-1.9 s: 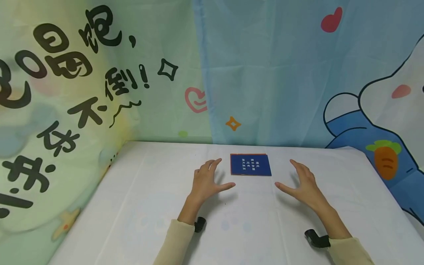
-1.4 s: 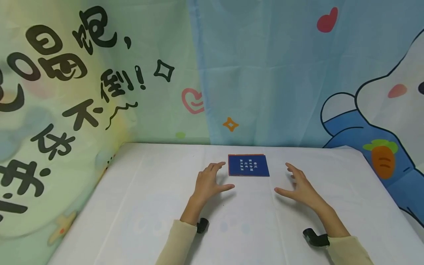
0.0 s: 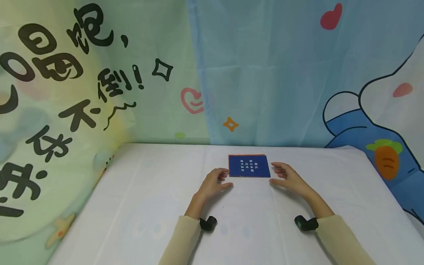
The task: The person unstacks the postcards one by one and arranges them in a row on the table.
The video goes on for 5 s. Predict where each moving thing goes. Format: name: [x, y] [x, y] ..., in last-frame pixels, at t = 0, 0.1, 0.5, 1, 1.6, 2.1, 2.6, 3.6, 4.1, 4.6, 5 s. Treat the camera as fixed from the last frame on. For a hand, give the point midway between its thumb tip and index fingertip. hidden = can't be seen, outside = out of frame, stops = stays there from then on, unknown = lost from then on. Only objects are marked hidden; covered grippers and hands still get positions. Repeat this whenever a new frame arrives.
blue postcard with small white text: [249, 166] [249, 166] [249, 166] [250, 165] [251, 165] [252, 164] [257, 164] [270, 173] [278, 177] [288, 181] [298, 184]
left hand: [238, 176] [238, 175] [238, 173] [238, 173] [239, 173] [240, 171] [243, 170] [255, 176] [263, 181] [272, 184] [280, 186]
right hand: [277, 170] [276, 168] [273, 161] [273, 162] [274, 160] [276, 161] [283, 162] [299, 175] [307, 181] [315, 186] [324, 190]

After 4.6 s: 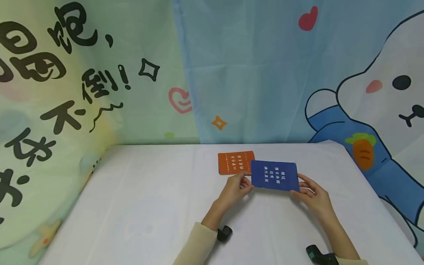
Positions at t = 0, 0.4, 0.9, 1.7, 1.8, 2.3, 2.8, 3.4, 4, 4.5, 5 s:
blue postcard with small white text: [274, 175] [284, 177] [289, 182] [289, 184] stops
left hand: [260, 179] [268, 181] [273, 186] [274, 190] [274, 190] [274, 187] [273, 184] [259, 181] [241, 176] [230, 173] [228, 171]
right hand: [300, 179] [308, 183] [314, 188] [316, 193] [315, 193] [315, 192] [320, 186] [311, 180] [288, 172] [273, 168] [264, 162]

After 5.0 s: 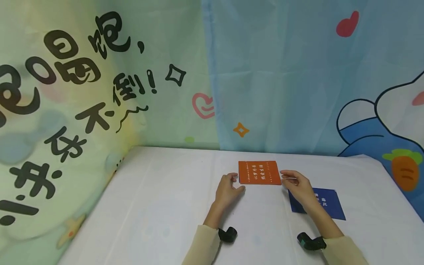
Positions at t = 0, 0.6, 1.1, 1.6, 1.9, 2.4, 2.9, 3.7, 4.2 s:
orange postcard with white text: [259, 172] [259, 172] [259, 174] [258, 172] [258, 170] [261, 170] [263, 172] [268, 175] [270, 182]
left hand: [248, 179] [247, 176] [248, 177] [248, 176] [248, 175] [251, 173] [252, 174] [255, 177] [257, 183]
right hand: [287, 173] [284, 167] [284, 169] [283, 166] [284, 164] [287, 166] [288, 170] [290, 177] [294, 185]

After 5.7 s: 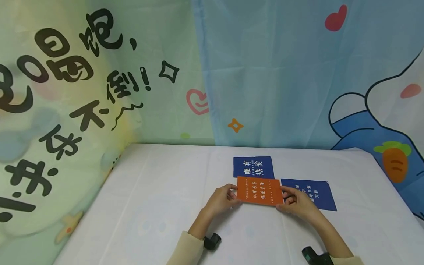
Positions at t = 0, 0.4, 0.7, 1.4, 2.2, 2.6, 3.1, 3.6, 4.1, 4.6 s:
left hand: [246, 193] [247, 193] [247, 193] [246, 194] [247, 191] [244, 183] [242, 175] [242, 173] [242, 171] [241, 168]
right hand: [285, 194] [286, 195] [286, 194] [287, 195] [288, 193] [290, 182] [284, 169] [279, 163] [277, 163] [276, 160]

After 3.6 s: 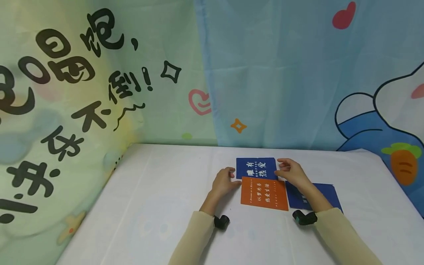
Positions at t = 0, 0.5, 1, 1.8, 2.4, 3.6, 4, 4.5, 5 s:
blue postcard with four large white characters: [256, 169] [256, 168] [256, 166] [254, 164] [246, 167] [231, 176] [228, 179] [223, 183] [220, 184]
left hand: [245, 174] [245, 172] [244, 170] [244, 170] [235, 172] [222, 179] [217, 183] [214, 187] [211, 188]
right hand: [283, 165] [281, 165] [280, 161] [276, 160] [269, 167] [256, 178] [252, 181] [249, 185] [247, 187]

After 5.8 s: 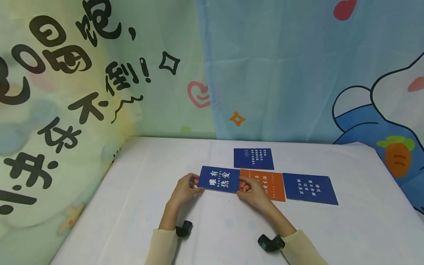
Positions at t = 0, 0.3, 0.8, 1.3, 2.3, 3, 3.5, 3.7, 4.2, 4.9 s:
left hand: [210, 182] [210, 182] [209, 182] [209, 181] [220, 169] [240, 165] stops
right hand: [246, 183] [246, 184] [245, 184] [245, 182] [256, 175] [275, 163] [277, 157] [278, 155] stops

